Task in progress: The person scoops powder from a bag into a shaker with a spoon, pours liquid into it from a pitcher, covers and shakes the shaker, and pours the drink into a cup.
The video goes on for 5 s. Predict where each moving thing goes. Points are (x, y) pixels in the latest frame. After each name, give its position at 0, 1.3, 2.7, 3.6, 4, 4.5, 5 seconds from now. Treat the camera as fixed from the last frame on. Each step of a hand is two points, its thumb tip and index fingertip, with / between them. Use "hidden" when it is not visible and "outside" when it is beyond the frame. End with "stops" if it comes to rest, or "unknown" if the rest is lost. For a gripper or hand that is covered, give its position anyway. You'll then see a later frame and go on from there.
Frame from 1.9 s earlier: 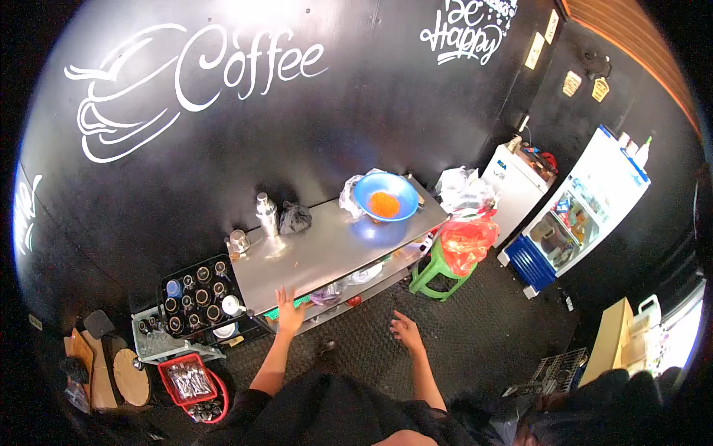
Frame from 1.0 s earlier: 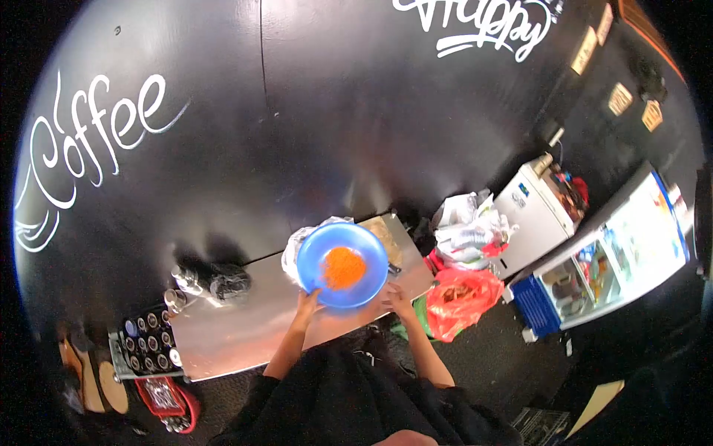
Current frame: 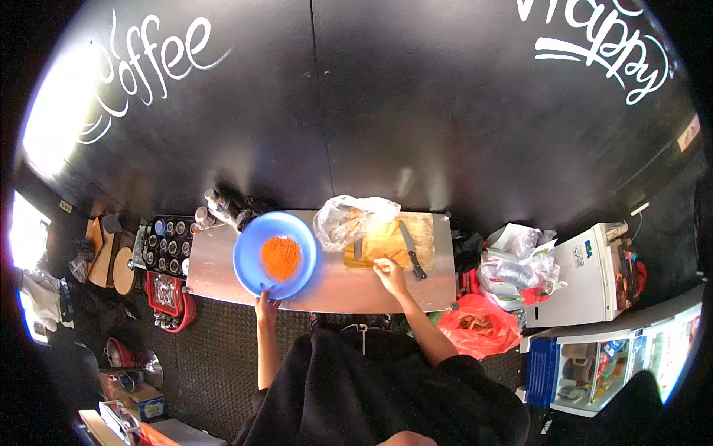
left hand: (265, 289)/(266, 283) (332, 269)/(336, 244) (329, 212)/(341, 205) (336, 245)/(340, 238) (359, 256)/(358, 229) (389, 258)/(390, 248) (386, 261)/(389, 247)
right hand: (374, 266)/(375, 260) (364, 237)/(365, 233) (384, 235)/(388, 227) (392, 264)/(393, 251) (393, 273)/(388, 255) (414, 269)/(416, 251) (411, 275)/(411, 254)

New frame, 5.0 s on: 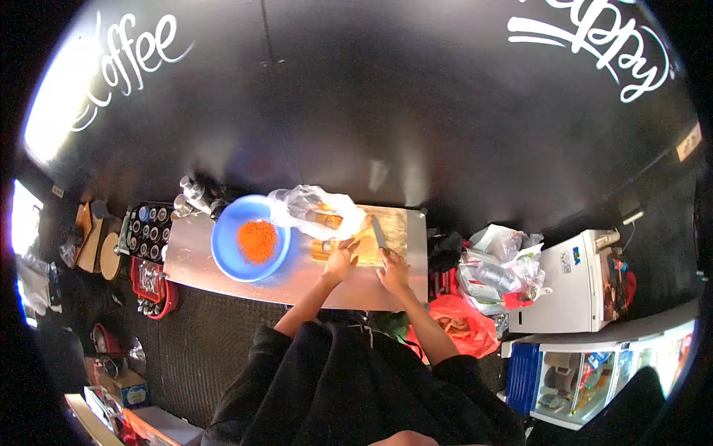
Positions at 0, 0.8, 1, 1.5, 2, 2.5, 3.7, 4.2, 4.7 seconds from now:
blue plastic bowl with orange shreds: (252, 237) (253, 237) (255, 237) (285, 240) (272, 239) stops
steel shaker cup: (200, 200) (200, 200) (200, 200) (200, 200) (200, 200) (201, 201) (197, 215) (206, 235) (200, 239)
steel shaker lid: (189, 186) (189, 186) (189, 186) (189, 186) (189, 186) (189, 187) (158, 192) (193, 233) (201, 227)
left hand: (352, 255)/(357, 241) (235, 260)/(222, 243) (228, 270)/(221, 245) (243, 271)/(243, 248) (199, 227)/(192, 216) (195, 199)/(188, 178) (161, 186)/(163, 186) (188, 222)/(200, 226) (196, 225)/(205, 229)
right hand: (379, 271)/(381, 249) (272, 248)/(276, 229) (277, 242)/(282, 225) (314, 253)/(312, 234) (255, 219)/(261, 203) (197, 218)/(207, 197) (186, 229)/(200, 206) (197, 249)/(210, 224) (197, 244)/(207, 224)

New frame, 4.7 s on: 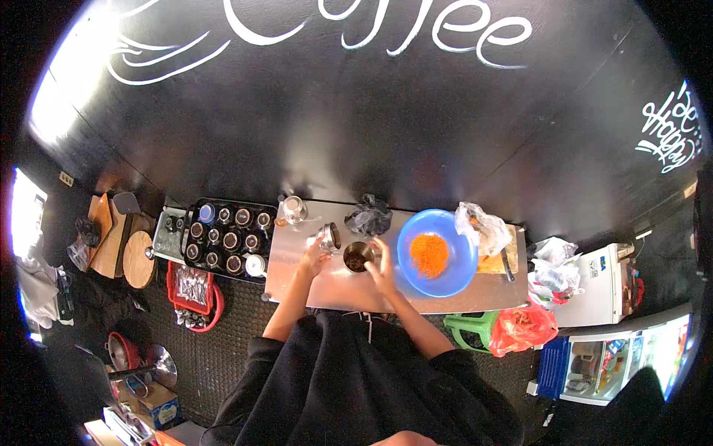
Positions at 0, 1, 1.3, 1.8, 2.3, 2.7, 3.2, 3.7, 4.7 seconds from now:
black plastic bag of powder: (369, 216) (345, 206) (312, 223) (293, 267) (309, 276) (314, 283) (303, 275) stops
left hand: (321, 235)/(324, 239) (333, 209)/(329, 196) (311, 221)/(308, 202) (280, 262)/(284, 255) (307, 278)/(295, 273) (296, 272)/(291, 274) (281, 259)/(274, 257) (275, 266)/(280, 269) (290, 282)/(292, 270)
right hand: (359, 263)/(374, 240) (358, 203)/(360, 192) (321, 212)/(323, 203) (298, 260)/(306, 251) (319, 267)/(324, 262) (332, 275)/(334, 273) (332, 267)/(327, 262) (309, 275)/(307, 272) (313, 276)/(313, 274)

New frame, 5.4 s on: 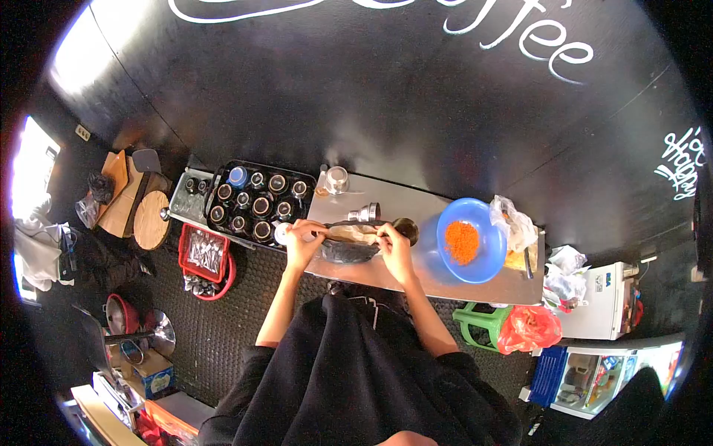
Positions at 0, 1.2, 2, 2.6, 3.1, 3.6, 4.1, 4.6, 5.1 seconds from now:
small metal spoon: (322, 183) (322, 183) (335, 201) (404, 209) (392, 229) (393, 238) (375, 241) (361, 248) (366, 245)
left hand: (322, 235)/(325, 233) (337, 244)/(336, 238) (336, 249)/(335, 241) (358, 250)/(355, 238) (347, 245)/(348, 238) (348, 242)/(348, 237) (349, 243)/(348, 237) (341, 251)/(341, 245) (341, 249)/(340, 244)
right hand: (377, 239)/(381, 237) (373, 219)/(375, 217) (348, 194)/(347, 199) (421, 216)/(419, 217) (408, 236)/(408, 234) (401, 240)/(404, 243) (381, 242)/(380, 241) (361, 254)/(359, 251) (370, 246)/(369, 245)

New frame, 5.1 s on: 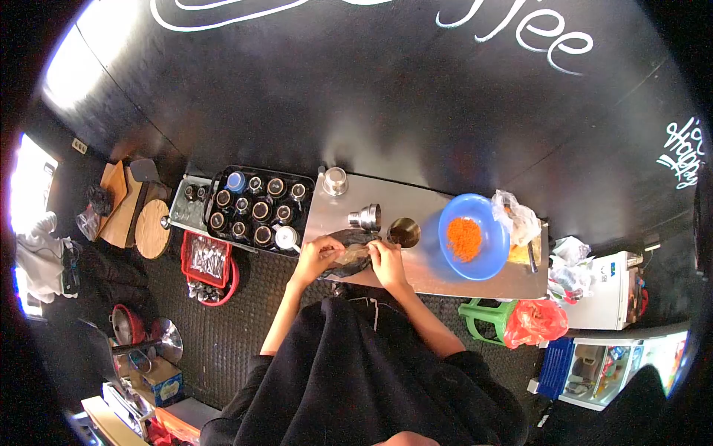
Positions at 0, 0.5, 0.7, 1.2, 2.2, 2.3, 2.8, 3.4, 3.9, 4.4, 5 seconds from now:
small metal spoon: (367, 248) (384, 241) (391, 241) (374, 250) (384, 246) (383, 246) (387, 245) (403, 236) (433, 231) stops
left hand: (341, 253)/(340, 247) (344, 248)/(344, 243) (344, 247)/(343, 241) (350, 252)/(350, 247) (344, 249)/(342, 244) (344, 249)/(342, 244) (340, 248)/(338, 245) (338, 248)/(336, 245) (345, 242)/(343, 240) stops
right hand: (371, 248)/(370, 247) (404, 238)/(401, 237) (413, 238)/(408, 238) (378, 258)/(373, 253) (403, 238)/(397, 239) (400, 239)/(394, 240) (403, 238)/(396, 240) (435, 229)/(427, 231) (460, 234)/(451, 233) (443, 232)/(436, 233) (442, 230)/(435, 234)

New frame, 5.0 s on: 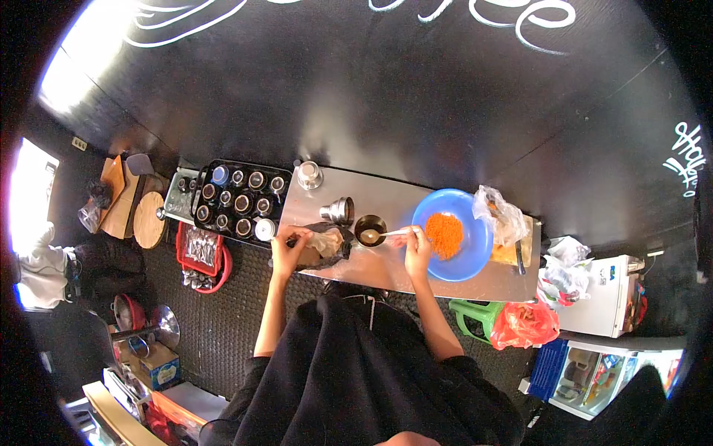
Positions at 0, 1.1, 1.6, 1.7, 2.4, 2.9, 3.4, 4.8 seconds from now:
small metal spoon: (390, 233) (390, 230) (363, 233) (358, 235) (383, 227) (376, 232) (336, 242) hidden
left hand: (309, 235)/(307, 232) (313, 234)/(311, 233) (306, 238)/(305, 236) (306, 239)/(304, 236) (304, 239)/(303, 238) (301, 239)/(300, 238) (299, 239)/(299, 238) (313, 219)/(319, 212)
right hand: (409, 229)/(402, 232) (418, 223)/(409, 226) (390, 226)/(383, 227) (383, 229)/(376, 229) (413, 226)/(404, 226) (392, 242)/(389, 234) (351, 244)/(352, 239) (329, 231)/(327, 219)

